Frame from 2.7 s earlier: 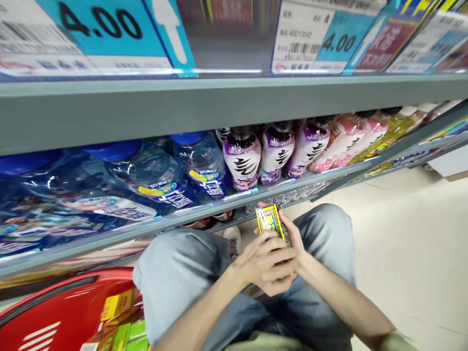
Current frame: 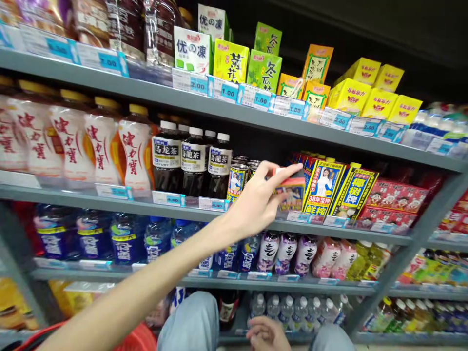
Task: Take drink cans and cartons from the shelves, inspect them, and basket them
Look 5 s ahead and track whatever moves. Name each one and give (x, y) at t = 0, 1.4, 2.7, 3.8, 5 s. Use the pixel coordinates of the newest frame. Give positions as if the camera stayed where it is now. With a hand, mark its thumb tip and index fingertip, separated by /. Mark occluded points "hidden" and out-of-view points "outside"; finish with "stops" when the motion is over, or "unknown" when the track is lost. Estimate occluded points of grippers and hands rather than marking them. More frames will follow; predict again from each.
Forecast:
small yellow coconut juice carton: (290, 190) (281, 181) hidden (284, 186) (284, 186)
left hand: (284, 191)/(301, 167) (286, 183)/(291, 175) outside outside (263, 299)/(265, 291)
right hand: (252, 339)/(248, 326) outside/(247, 343) outside outside (257, 341)/(266, 304)

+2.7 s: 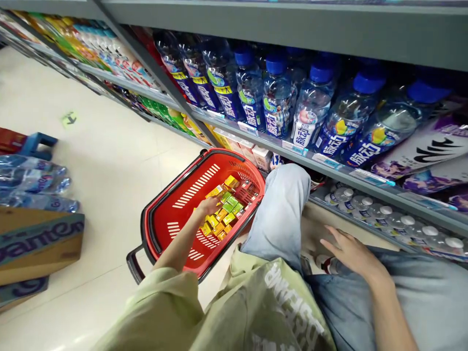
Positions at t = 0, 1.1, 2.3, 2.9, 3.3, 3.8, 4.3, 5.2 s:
small yellow coconut juice carton: hidden hidden (356, 204) (369, 213) (376, 216) stops
left hand: (224, 203)/(224, 194) (248, 186)/(244, 182) (364, 195)/(369, 189) (376, 189)/(359, 197) (372, 193)/(357, 197) (371, 193)/(355, 197) (371, 193)/(356, 198) (380, 195)/(358, 194)
right hand: (324, 239)/(324, 228) (326, 234)/(327, 222) (338, 217)/(358, 198) (394, 204)/(358, 200) (393, 203)/(358, 205) (391, 204)/(355, 203) (393, 204)/(358, 204) (386, 204)/(358, 204)

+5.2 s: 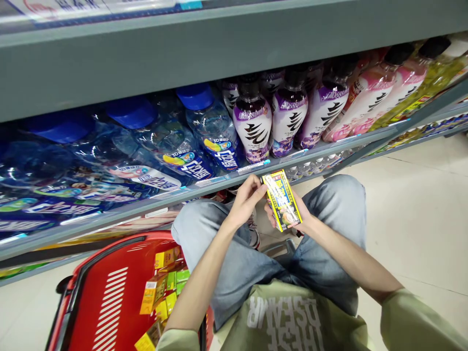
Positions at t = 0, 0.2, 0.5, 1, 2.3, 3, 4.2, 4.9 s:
left hand: (268, 186)/(259, 192) (269, 187)/(260, 191) (273, 191)/(262, 190) (277, 192)/(265, 188) (284, 215)/(266, 189) (284, 221)/(265, 194) (286, 220)/(266, 193) (282, 210)/(273, 194)
right hand: (282, 181)/(267, 199) (284, 179)/(266, 196) (284, 179)/(265, 192) (282, 180)/(263, 191) (281, 192)/(270, 197) (286, 203)/(272, 201) (284, 186)/(262, 194) (290, 179)/(266, 191)

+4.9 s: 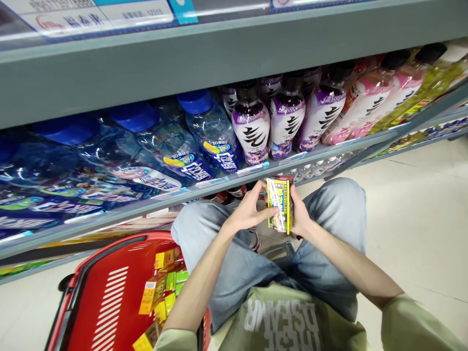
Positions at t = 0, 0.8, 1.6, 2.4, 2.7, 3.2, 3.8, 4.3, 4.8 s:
left hand: (280, 213)/(271, 197) (275, 211)/(277, 176) (273, 214)/(280, 180) (272, 200)/(279, 179) (272, 199)/(278, 180) (271, 207)/(280, 181) (272, 212)/(281, 183) stops

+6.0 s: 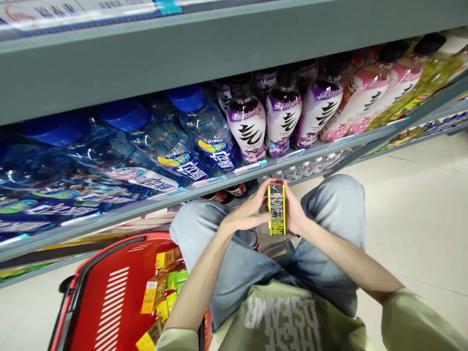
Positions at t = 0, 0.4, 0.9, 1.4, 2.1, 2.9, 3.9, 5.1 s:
small yellow coconut juice carton: (276, 208) (277, 208) (275, 206) (272, 208) (274, 207) (274, 209) (264, 211) (263, 213)
left hand: (271, 217)/(276, 179) (270, 212)/(276, 179) (269, 198)/(275, 176) (275, 191)/(277, 178) (262, 185)/(272, 182) (265, 183)/(274, 184) (250, 178)/(265, 181) (249, 179)/(263, 184)
right hand: (284, 179)/(268, 191) (284, 180)/(269, 191) (283, 179)/(268, 187) (277, 181)/(265, 189) (278, 180)/(268, 189) (277, 182)/(269, 192) (268, 197)/(268, 196) (266, 201)/(265, 198)

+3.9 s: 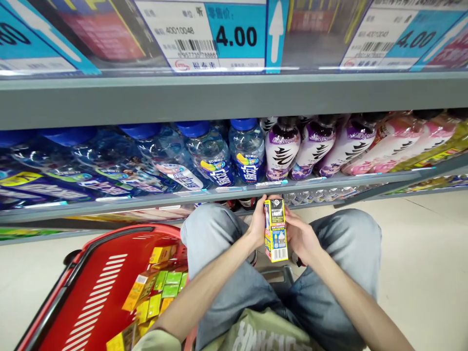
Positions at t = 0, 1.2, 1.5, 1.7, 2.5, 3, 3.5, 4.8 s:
small yellow coconut juice carton: (276, 229) (275, 231) (274, 230) (273, 230) (276, 230) (278, 230) (289, 226) (279, 224)
left hand: (269, 194)/(283, 199) (268, 194)/(280, 202) (266, 195)/(278, 200) (265, 194)/(276, 200) (265, 196)/(275, 200) (266, 194)/(275, 200) (267, 197)/(283, 192) (279, 203)/(281, 194)
right hand: (284, 216)/(283, 215) (281, 220)/(280, 216) (280, 219)/(278, 216) (278, 219)/(276, 220) (272, 227)/(273, 220) (275, 226)/(275, 218) (292, 212)/(278, 217) (287, 206)/(275, 209)

